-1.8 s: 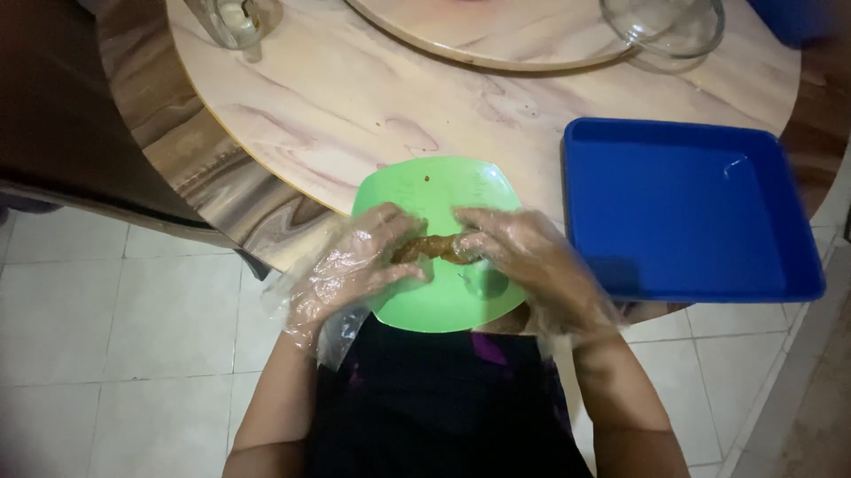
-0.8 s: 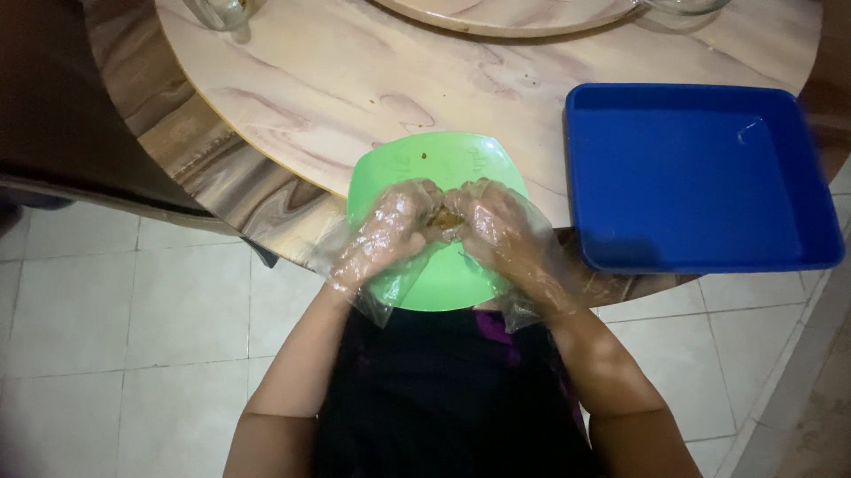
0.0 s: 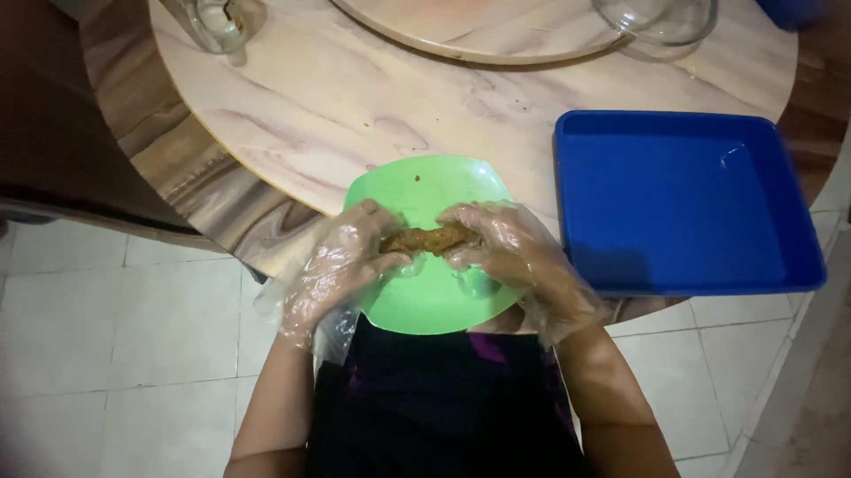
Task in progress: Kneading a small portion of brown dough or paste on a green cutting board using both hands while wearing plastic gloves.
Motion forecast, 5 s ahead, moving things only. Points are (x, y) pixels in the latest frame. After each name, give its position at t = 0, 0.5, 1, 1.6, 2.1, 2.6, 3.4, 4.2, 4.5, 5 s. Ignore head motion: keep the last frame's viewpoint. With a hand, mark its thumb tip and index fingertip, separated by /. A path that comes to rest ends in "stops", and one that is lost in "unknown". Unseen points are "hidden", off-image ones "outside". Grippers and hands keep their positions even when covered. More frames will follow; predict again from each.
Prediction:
brown dough: (428, 240) (436, 257) (428, 252) (431, 251) (429, 251) (433, 244) (433, 253) (435, 241) (437, 238) (411, 243)
left hand: (406, 262)/(400, 231) (423, 258)/(417, 250) (439, 285)/(439, 230) (423, 269)/(423, 250) (418, 287)/(421, 242) (421, 272)/(426, 251) (416, 262)/(425, 259) (419, 252)/(425, 241) (414, 255)/(427, 240) (356, 221)/(372, 207)
right hand: (449, 257)/(437, 216) (453, 301)/(418, 219) (430, 262)/(433, 240) (453, 249)/(443, 248) (439, 255)/(433, 220) (440, 255)/(436, 243) (445, 275)/(435, 234) (430, 268)/(424, 223) (433, 276)/(426, 209) (432, 234)/(436, 235)

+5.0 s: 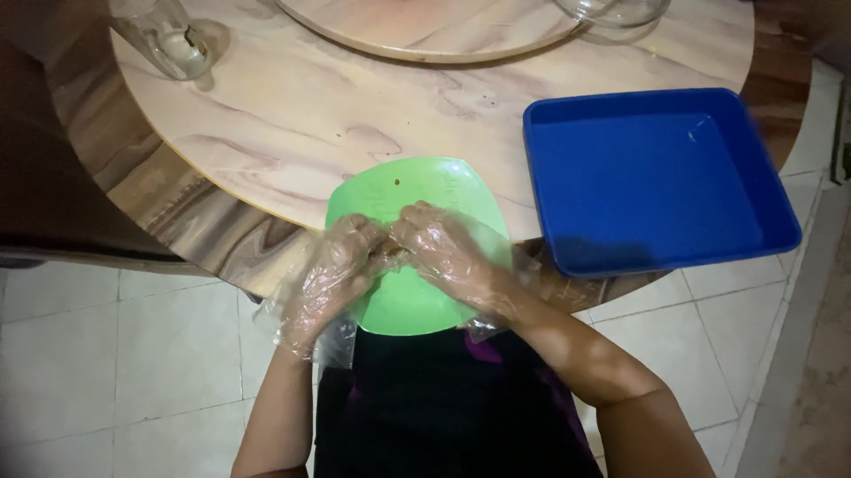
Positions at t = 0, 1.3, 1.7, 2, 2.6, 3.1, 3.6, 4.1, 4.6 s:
brown dough: (391, 247) (422, 245) (418, 232) (416, 225) (419, 229) (420, 230) (407, 238) (413, 252) (413, 252)
left hand: (335, 231)/(350, 216) (403, 254)/(413, 250) (425, 244)/(431, 219) (412, 233)/(407, 206) (414, 244)/(415, 229) (415, 242)/(415, 231) (397, 268)/(385, 240) (423, 278)/(408, 245) (412, 269)/(409, 250)
right hand: (410, 236)/(415, 237) (446, 255)/(433, 224) (437, 232)/(423, 215) (435, 232)/(422, 209) (441, 215)/(438, 217) (429, 233)/(435, 236) (438, 264)/(437, 244) (406, 279)/(406, 246) (430, 249)/(418, 243)

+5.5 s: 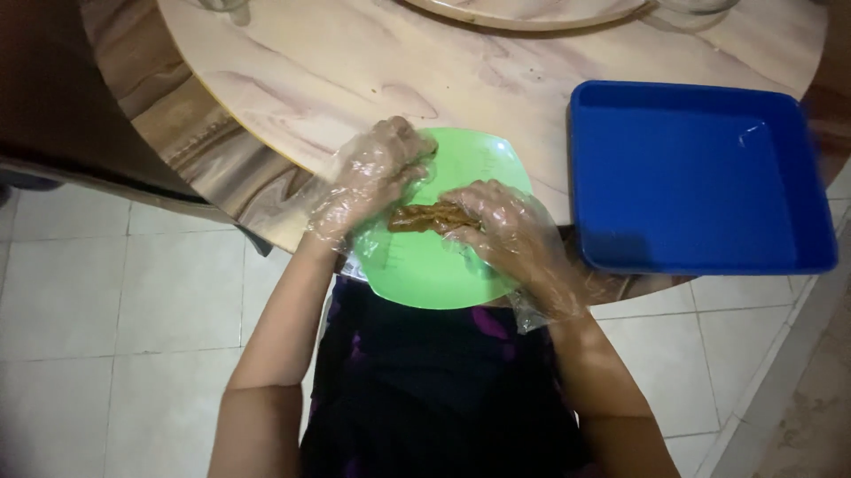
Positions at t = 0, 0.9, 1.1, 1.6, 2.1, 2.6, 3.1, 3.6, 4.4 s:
brown dough: (436, 218) (448, 222) (451, 220) (459, 218) (449, 218) (446, 220) (439, 221) (454, 239) (450, 228)
left hand: (430, 176)/(426, 156) (422, 190)/(420, 179) (417, 224)/(415, 215) (447, 220)/(443, 216) (431, 234)/(431, 233) (423, 238)/(422, 224) (432, 234)/(416, 234) (476, 288)/(444, 214) (438, 237)/(446, 221)
right hand: (447, 228)/(444, 196) (462, 228)/(457, 205) (464, 235)/(460, 207) (463, 231)/(465, 204) (459, 235)/(454, 209) (463, 236)/(441, 204) (450, 239)/(449, 209) (456, 296)/(452, 203) (454, 226)/(457, 225)

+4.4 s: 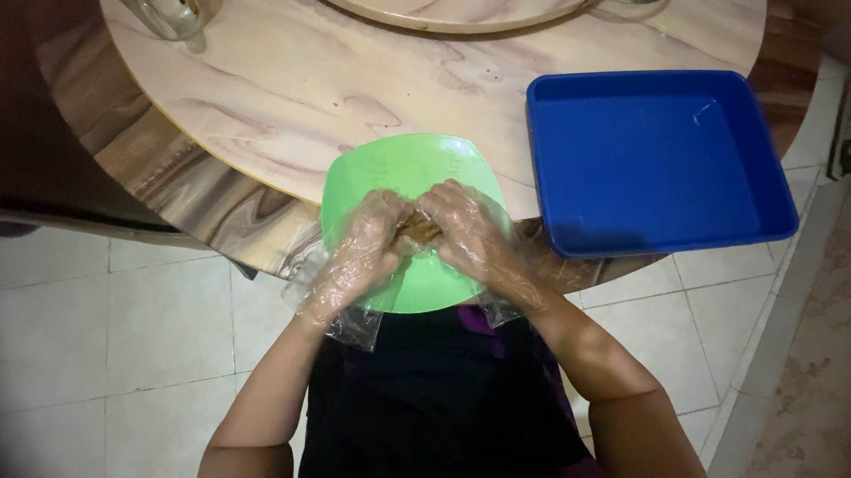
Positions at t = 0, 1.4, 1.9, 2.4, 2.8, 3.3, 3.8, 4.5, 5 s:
brown dough: (420, 228) (416, 231) (419, 218) (416, 215) (418, 212) (412, 212) (414, 203) (419, 228) (424, 197)
left hand: (410, 239)/(416, 222) (395, 242)/(409, 228) (399, 215)/(412, 205) (418, 237)/(413, 210) (414, 233)/(418, 215) (404, 225)/(413, 214) (415, 233)/(415, 163) (412, 247)/(448, 155) (432, 224)/(455, 151)
right hand: (425, 226)/(427, 225) (449, 227)/(429, 218) (425, 230)/(424, 188) (431, 223)/(424, 202) (433, 216)/(428, 210) (435, 213)/(429, 214) (429, 211)/(414, 195) (457, 225)/(434, 207) (448, 177)/(439, 175)

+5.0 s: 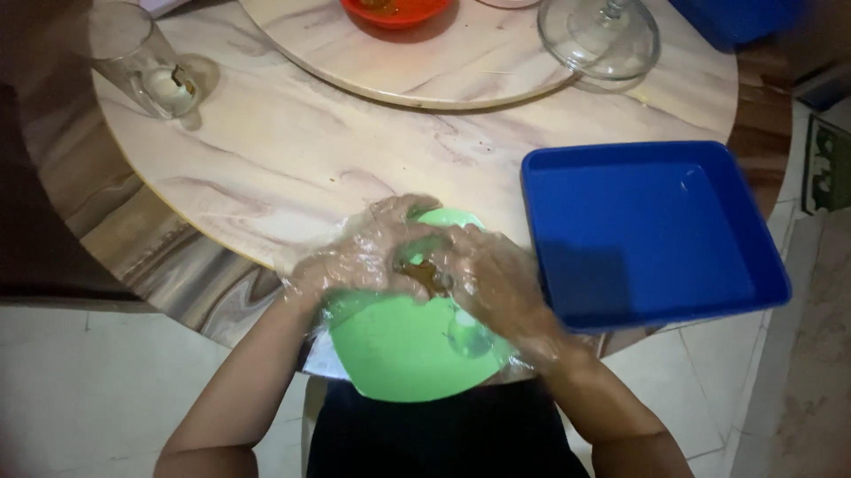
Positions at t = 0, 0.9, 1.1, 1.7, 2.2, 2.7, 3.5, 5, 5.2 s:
left hand: (432, 305)/(453, 233) (436, 283)/(428, 270) (438, 277)/(434, 275) (405, 282)/(400, 262) (455, 322)/(430, 278) (432, 297)/(427, 280) (443, 292)/(433, 282) (420, 303)/(418, 274) (410, 302)/(411, 262)
right hand: (447, 256)/(438, 253) (442, 270)/(442, 258) (437, 262)/(444, 261) (464, 292)/(459, 280) (430, 303)/(421, 257) (453, 285)/(443, 279) (441, 307)/(434, 283) (440, 298)/(426, 264) (457, 272)/(453, 250)

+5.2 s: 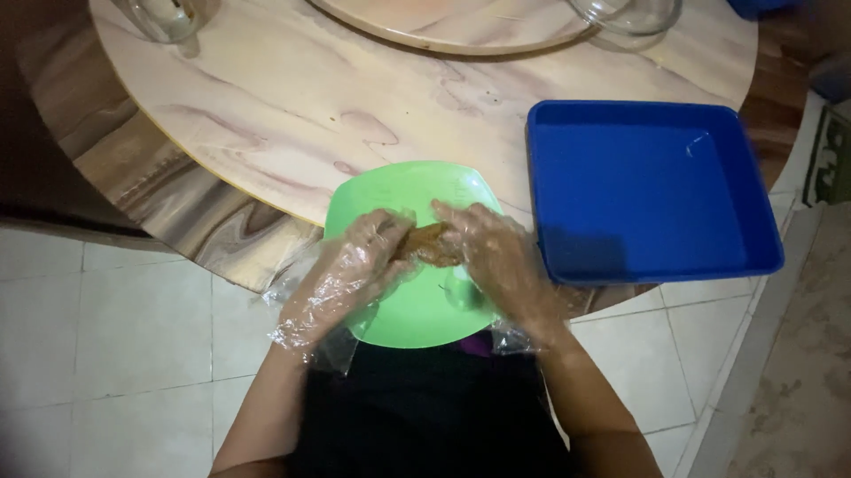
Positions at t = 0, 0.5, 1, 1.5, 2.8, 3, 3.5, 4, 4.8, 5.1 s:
brown dough: (427, 244) (424, 240) (423, 237) (415, 236) (427, 266) (420, 263) (420, 260) (440, 258) (435, 237) (429, 242)
left hand: (406, 263)/(409, 222) (411, 260)/(407, 248) (410, 252)/(412, 245) (407, 255)/(414, 238) (451, 293)/(418, 246) (436, 287)/(419, 257) (423, 270)/(418, 253) (428, 279)/(431, 255) (422, 236)/(426, 229) (421, 241)/(420, 226)
right hand: (457, 235)/(454, 211) (440, 247)/(433, 224) (447, 235)/(441, 234) (423, 244)/(421, 234) (422, 283)/(419, 237) (421, 278)/(424, 242) (428, 260)/(430, 254) (458, 273)/(447, 249) (436, 234)/(432, 215) (432, 269)/(427, 228)

